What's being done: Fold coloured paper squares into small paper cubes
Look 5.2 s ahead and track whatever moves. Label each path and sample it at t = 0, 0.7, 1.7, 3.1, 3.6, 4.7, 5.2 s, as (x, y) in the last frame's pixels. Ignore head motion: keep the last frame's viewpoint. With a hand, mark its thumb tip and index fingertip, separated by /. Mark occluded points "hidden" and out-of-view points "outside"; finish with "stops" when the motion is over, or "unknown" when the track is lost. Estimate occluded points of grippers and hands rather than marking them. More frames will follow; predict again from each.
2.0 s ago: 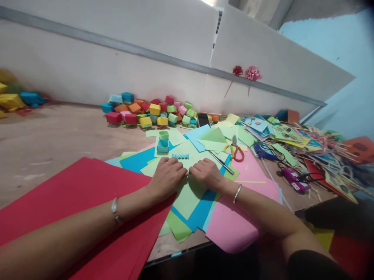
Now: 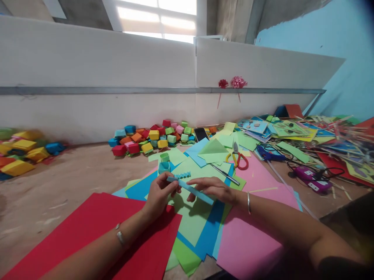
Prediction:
light blue paper strip: (193, 191) (187, 190) (191, 181) (192, 181) (191, 188) (193, 200) (182, 183)
left hand: (179, 180)/(173, 181) (188, 184)/(187, 191) (183, 181)/(185, 182) (183, 183)/(186, 181) (188, 191)/(190, 192) (191, 194)/(191, 202) (187, 180)/(183, 186)
right hand: (202, 191)/(185, 185) (194, 192)/(198, 196) (195, 183)/(196, 182) (198, 177)/(197, 181) (193, 190)/(194, 188) (194, 194)/(194, 193) (222, 167)/(221, 168)

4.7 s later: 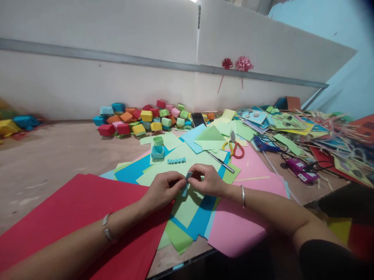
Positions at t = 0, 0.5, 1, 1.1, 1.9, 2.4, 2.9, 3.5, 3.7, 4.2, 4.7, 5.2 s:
light blue paper strip: (186, 185) (176, 168) (178, 169) (179, 171) (182, 169) (182, 170) (183, 169) (182, 170) (182, 171) (183, 172) (182, 169) (188, 179)
silver craft knife: (221, 162) (218, 158) (194, 165) (194, 170) (194, 169) (193, 169) (199, 165) (195, 168) (194, 169) (201, 167) (199, 166) (203, 177)
left hand: (185, 180)/(184, 188) (182, 166)/(177, 171) (183, 166)/(180, 171) (184, 168)/(181, 173) (185, 173)/(182, 173) (187, 175)/(185, 170) (186, 174)/(184, 168) (187, 173)/(187, 168) (186, 173)/(186, 168) (187, 174)/(187, 171) (187, 174)/(185, 177) (192, 184)/(191, 186)
right hand: (188, 180)/(188, 179) (218, 155)/(216, 156) (197, 165)/(192, 168) (192, 169)/(184, 169) (192, 172)/(182, 171) (193, 172)/(183, 170) (195, 166)/(183, 162) (193, 173)/(181, 166) (192, 173)/(181, 166) (191, 168)/(182, 164) (194, 167)/(183, 163) (190, 175)/(191, 180)

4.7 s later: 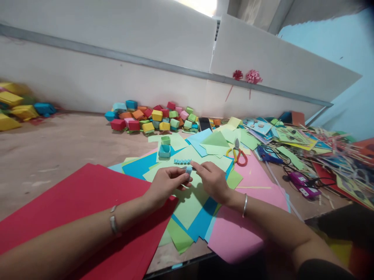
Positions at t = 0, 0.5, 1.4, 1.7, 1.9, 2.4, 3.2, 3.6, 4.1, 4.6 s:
light blue paper strip: (189, 170) (194, 180) (190, 171) (190, 171) (190, 171) (190, 172) (190, 173) (190, 175) (192, 178) (188, 169)
silver craft knife: (206, 169) (210, 179) (205, 174) (203, 173) (203, 173) (203, 174) (211, 173) (204, 174) (209, 175) (219, 163)
left hand: (194, 175)/(190, 178) (197, 185)/(195, 187) (196, 176)/(193, 174) (194, 174)/(192, 170) (194, 174)/(193, 171) (195, 174)/(193, 174) (193, 172)/(196, 172) (196, 178)/(193, 178) (198, 184)/(197, 181) (194, 174)/(187, 168)
right hand: (199, 170)/(190, 164) (195, 176)/(196, 182) (194, 172)/(190, 167) (194, 172)/(188, 166) (195, 172)/(187, 166) (194, 173)/(186, 168) (196, 171)/(189, 165) (193, 173)/(191, 175) (195, 172)/(197, 177) (212, 162)/(206, 159)

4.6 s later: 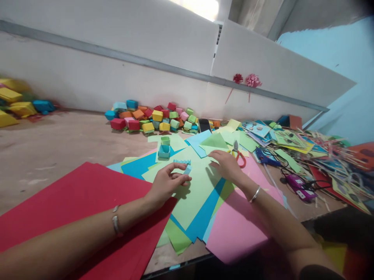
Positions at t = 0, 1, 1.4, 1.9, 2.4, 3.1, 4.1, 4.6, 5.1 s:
light blue paper strip: (188, 170) (191, 177) (189, 177) (191, 180) (193, 176) (186, 168) (184, 169) (182, 166) (185, 167)
silver craft knife: (219, 164) (233, 171) (233, 171) (233, 171) (233, 171) (223, 164) (197, 175) (194, 172) (199, 173)
left hand: (194, 174)/(186, 168) (196, 182)/(193, 174) (196, 179)/(192, 175) (192, 179)/(188, 177) (196, 179)/(192, 178) (189, 166)/(188, 173) (193, 171)/(186, 173) (189, 167)/(184, 170) (190, 169)/(185, 170)
right hand: (211, 163)/(206, 160) (193, 179)/(189, 171) (192, 178)/(190, 180) (194, 177)/(189, 180) (196, 173)/(193, 170) (225, 166)/(221, 167) (191, 171)/(184, 169) (188, 167)/(181, 164) (189, 167)/(182, 162)

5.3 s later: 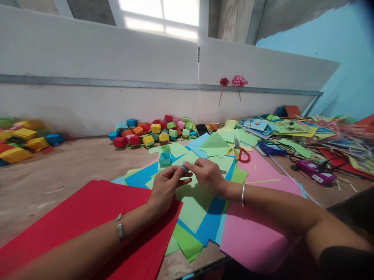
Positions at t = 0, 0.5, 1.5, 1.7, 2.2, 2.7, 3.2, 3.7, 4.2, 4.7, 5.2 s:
light blue paper strip: (185, 169) (183, 169) (182, 166) (176, 165) (180, 169) (187, 170) stops
silver craft knife: (206, 170) (205, 170) (199, 169) (201, 165) (200, 174) (197, 170) (197, 170) (197, 171) (197, 171) (205, 172) (205, 173)
left hand: (187, 166)/(187, 170) (187, 168)/(185, 171) (187, 170)/(182, 171) (187, 167)/(180, 169) (186, 170)/(178, 167) (188, 173)/(186, 171) (191, 174)/(187, 174) (193, 175)/(188, 174) (196, 177)/(192, 178) (192, 175)/(190, 175) (192, 175)/(190, 176)
right hand: (190, 170)/(182, 163) (188, 171)/(181, 167) (190, 175)/(186, 170) (194, 162)/(189, 160) (190, 169)/(190, 170) (191, 170)/(186, 167) (192, 172)/(184, 169) (191, 172)/(185, 170) (193, 172)/(186, 172) (188, 172)/(185, 171) (188, 173)/(183, 171)

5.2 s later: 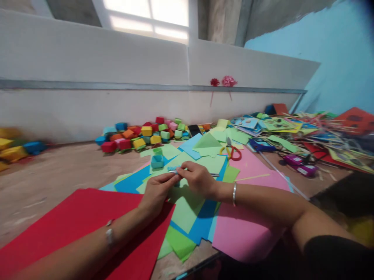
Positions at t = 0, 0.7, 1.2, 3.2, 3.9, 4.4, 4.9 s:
light blue paper strip: (177, 173) (176, 170) (177, 175) (187, 179) (188, 183) stops
silver craft knife: (195, 173) (203, 163) (215, 170) stops
left hand: (182, 176)/(180, 177) (182, 175)/(177, 172) (183, 179)/(178, 178) (185, 183)/(183, 180) (184, 186)/(182, 184) stops
right hand: (178, 175)/(173, 173) (198, 160)/(189, 150) (183, 175)/(181, 173) (191, 174)/(191, 174) (195, 181)/(196, 182) (272, 157)/(271, 159) (273, 157)/(271, 158)

